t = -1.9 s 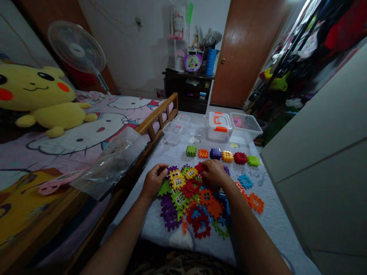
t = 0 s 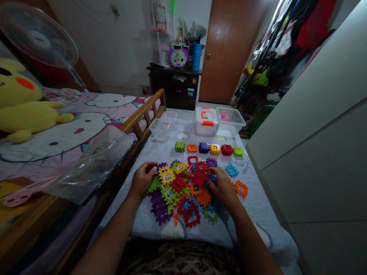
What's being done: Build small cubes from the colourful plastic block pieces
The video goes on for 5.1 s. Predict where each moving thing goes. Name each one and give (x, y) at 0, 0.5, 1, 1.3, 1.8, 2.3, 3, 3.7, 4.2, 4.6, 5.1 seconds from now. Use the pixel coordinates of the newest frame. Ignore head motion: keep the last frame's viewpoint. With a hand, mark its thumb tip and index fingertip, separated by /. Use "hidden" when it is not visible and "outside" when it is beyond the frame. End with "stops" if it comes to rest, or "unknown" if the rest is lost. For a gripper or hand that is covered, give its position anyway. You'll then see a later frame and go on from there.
solid red block tile: (200, 177) (197, 189) (197, 189) (197, 189) (197, 189) (195, 190) (214, 180) (213, 180) (213, 179) (216, 177) (233, 148)
right hand: (211, 180)/(207, 172) (208, 177)/(207, 171) (208, 175)/(207, 174) (215, 175)/(213, 176) (203, 186)/(205, 178) (195, 193)/(198, 183) (213, 182)/(216, 175) (210, 184)/(213, 173) (210, 183)/(213, 176) (212, 181)/(216, 173) (230, 154)/(232, 147)

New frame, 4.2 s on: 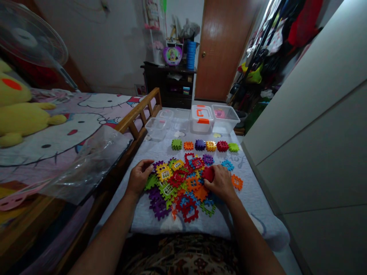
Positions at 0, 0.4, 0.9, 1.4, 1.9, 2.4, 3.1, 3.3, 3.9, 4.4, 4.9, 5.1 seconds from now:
solid red block tile: (208, 174) (211, 172) (227, 144) (228, 139) (224, 141) stops
red open-frame tile: (190, 211) (190, 211) (190, 211) (190, 211) (190, 211) (190, 211) (190, 211) (190, 211) (188, 209) (192, 194) (208, 179) (206, 180)
right hand: (206, 179)/(209, 171) (208, 176)/(211, 169) (225, 150)/(227, 143) (226, 145)/(227, 138) (224, 148)/(222, 140) (224, 149)/(222, 140) (205, 192)/(198, 181) (194, 207)/(192, 198) (189, 204)/(189, 201) (194, 192)/(193, 191) (210, 180)/(210, 183) (206, 187)/(208, 187)

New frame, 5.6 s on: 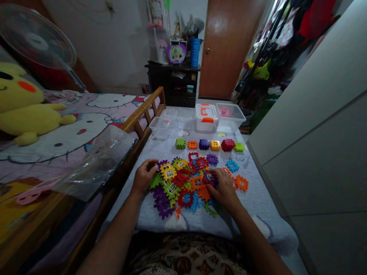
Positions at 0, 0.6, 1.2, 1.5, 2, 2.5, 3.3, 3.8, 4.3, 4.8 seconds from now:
red window tile: (182, 177) (182, 177) (182, 177) (182, 177) (204, 166) (210, 173) (210, 176) (209, 176) (209, 176) (232, 143)
right hand: (210, 184)/(209, 174) (208, 183)/(208, 173) (194, 181)/(190, 178) (189, 181)/(184, 179) (208, 166)/(207, 162) (214, 174)/(213, 170) (208, 180)/(209, 170) (207, 181)/(208, 170) (208, 181)/(208, 171) (231, 148)/(231, 140)

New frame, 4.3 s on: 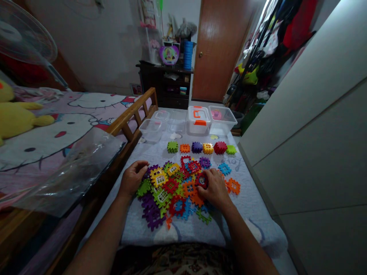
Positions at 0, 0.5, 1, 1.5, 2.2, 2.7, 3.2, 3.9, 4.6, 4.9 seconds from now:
red window tile: (202, 180) (224, 145) (224, 143) (222, 144) stops
right hand: (200, 185)/(201, 175) (223, 151)/(223, 142) (224, 149)/(220, 141) (222, 150)/(219, 140) (225, 156)/(222, 147) (217, 175)/(213, 171) (218, 174)/(214, 172) (211, 169)/(205, 161) (197, 172)/(192, 166) (199, 170)/(197, 171)

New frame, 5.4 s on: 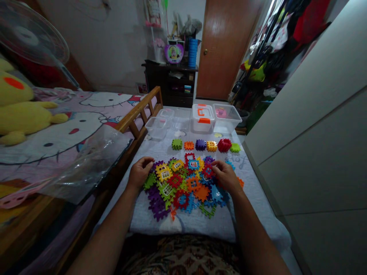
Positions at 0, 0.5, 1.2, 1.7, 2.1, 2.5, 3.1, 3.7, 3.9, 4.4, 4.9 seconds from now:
red window tile: (209, 171) (217, 169) hidden hidden hidden hidden hidden hidden hidden hidden hidden
light blue window tile: (193, 164) (193, 164) (193, 164) (193, 164) (193, 164) (192, 160) (206, 175) (206, 174) (206, 174) (206, 175) (202, 175)
left hand: (153, 163)/(154, 161) (153, 163)/(154, 161) (153, 163)/(154, 161) (153, 163)/(153, 161) (153, 163)/(154, 161) (154, 163)/(154, 161) (153, 163)/(154, 161) (154, 163)/(154, 161) (153, 163)/(154, 161) (154, 163)/(154, 161) (164, 167)/(163, 157)
right hand: (212, 167)/(210, 167) (221, 166)/(219, 165) (211, 176)/(208, 172) (212, 176)/(209, 175) (205, 174)/(204, 173) (198, 165)/(194, 165) (213, 173)/(209, 170) (205, 179)/(207, 167) (206, 178)/(207, 166) (203, 181)/(206, 170) (200, 181)/(201, 168)

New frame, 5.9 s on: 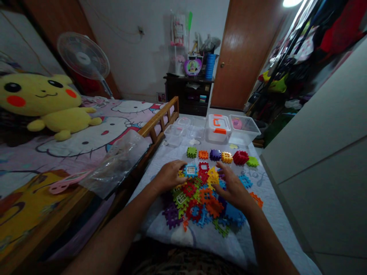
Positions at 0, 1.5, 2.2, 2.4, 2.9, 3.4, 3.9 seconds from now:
light blue window tile: (191, 170) (181, 153) stops
left hand: (185, 177)/(188, 166) (176, 157)/(178, 153) (176, 158)/(178, 152) (176, 158)/(179, 152) (176, 158)/(177, 155) unknown
right hand: (215, 184)/(215, 163) (250, 188)/(249, 183) stops

